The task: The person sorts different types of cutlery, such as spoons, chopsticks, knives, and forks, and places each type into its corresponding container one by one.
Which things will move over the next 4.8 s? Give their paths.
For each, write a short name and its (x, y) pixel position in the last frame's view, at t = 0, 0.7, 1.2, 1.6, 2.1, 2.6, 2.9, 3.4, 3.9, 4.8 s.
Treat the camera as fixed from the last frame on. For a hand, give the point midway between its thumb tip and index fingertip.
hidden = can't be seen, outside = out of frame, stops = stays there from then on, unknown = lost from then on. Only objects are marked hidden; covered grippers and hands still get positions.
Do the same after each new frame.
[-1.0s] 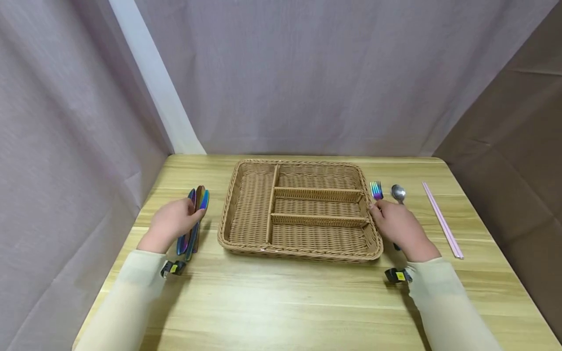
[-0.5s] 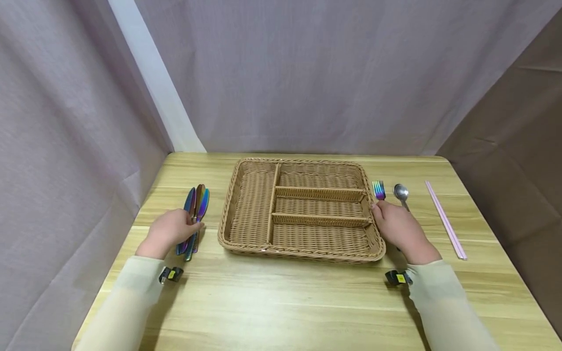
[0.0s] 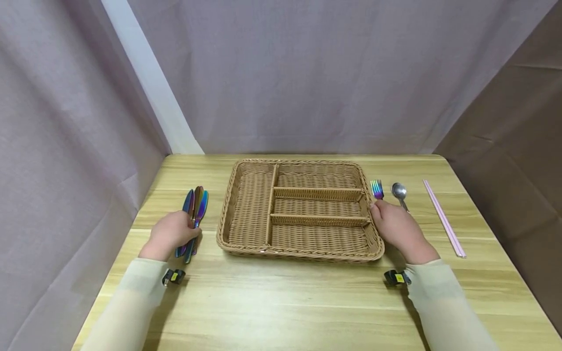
iridescent rainbow table knife: (197, 225) (198, 225) (199, 224) (201, 215) (212, 200) (231, 188) (240, 190) (244, 195) (244, 198) (248, 202)
left hand: (205, 233) (207, 233) (210, 231) (211, 221) (223, 207) (240, 194) (248, 195) (253, 200) (251, 199) (255, 201)

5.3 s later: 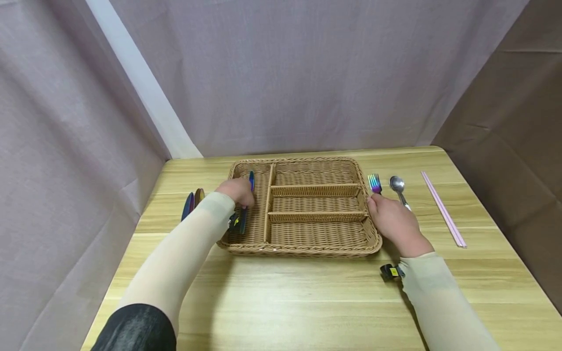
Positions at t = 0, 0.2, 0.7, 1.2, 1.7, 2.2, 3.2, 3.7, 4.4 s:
left hand: (255, 204) (256, 206) (257, 206) (260, 207) (262, 201) (239, 193) (199, 226) (199, 232) (196, 235)

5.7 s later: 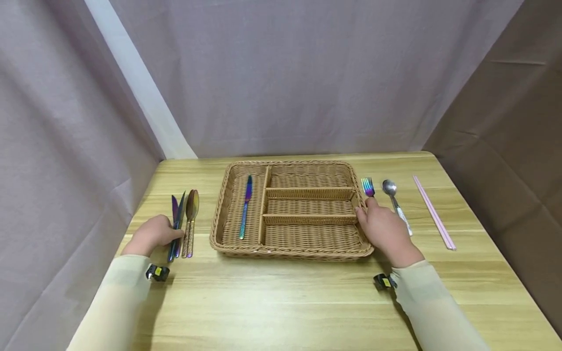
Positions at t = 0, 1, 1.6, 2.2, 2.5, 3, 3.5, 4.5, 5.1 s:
blue table knife: (177, 227) (174, 225) (191, 206) (213, 194) (225, 193) (235, 196) (239, 200) (241, 201) (243, 206)
left hand: (188, 236) (186, 232) (202, 213) (222, 200) (234, 199) (245, 202) (250, 206) stops

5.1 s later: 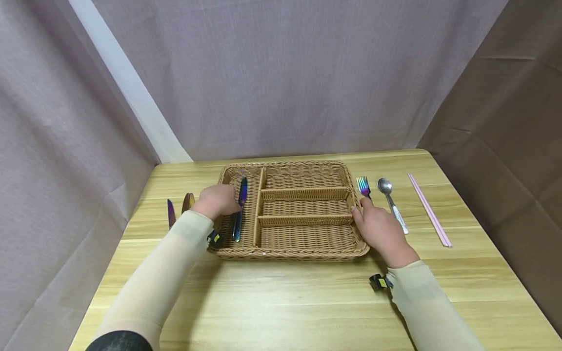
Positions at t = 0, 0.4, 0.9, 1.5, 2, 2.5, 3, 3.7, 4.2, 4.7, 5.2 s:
left hand: (244, 209) (244, 208) (245, 208) (236, 199) (216, 198) (201, 213) (195, 228) (195, 236) stops

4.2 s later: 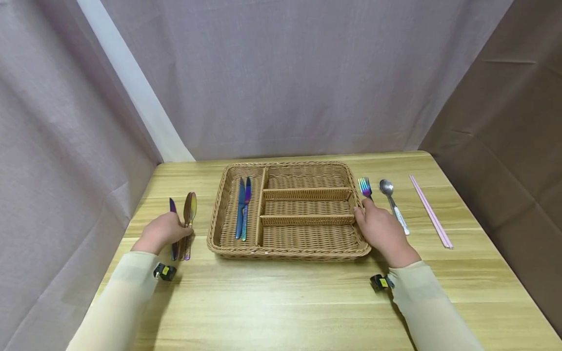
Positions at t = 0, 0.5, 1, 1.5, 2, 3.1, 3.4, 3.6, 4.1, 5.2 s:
gold table knife: (190, 224) (191, 224) (191, 225) (190, 225) (191, 224) (191, 224) (191, 224) (191, 224) (192, 222) (214, 196)
left hand: (198, 235) (198, 236) (200, 235) (200, 235) (201, 235) (203, 232) (204, 232) (204, 232) (203, 227) (223, 200)

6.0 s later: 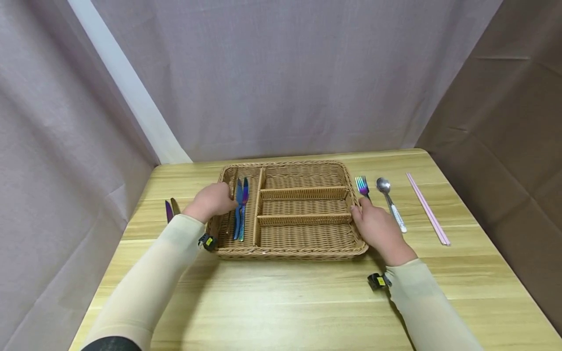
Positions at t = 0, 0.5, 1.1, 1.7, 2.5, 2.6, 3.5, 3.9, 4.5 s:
gold table knife: (232, 200) (237, 200) (241, 206) (242, 206) (243, 208) (244, 208) (250, 209) stops
left hand: (242, 205) (248, 203) (250, 208) (251, 209) (253, 212) (253, 212) (254, 207) (240, 203) (207, 206)

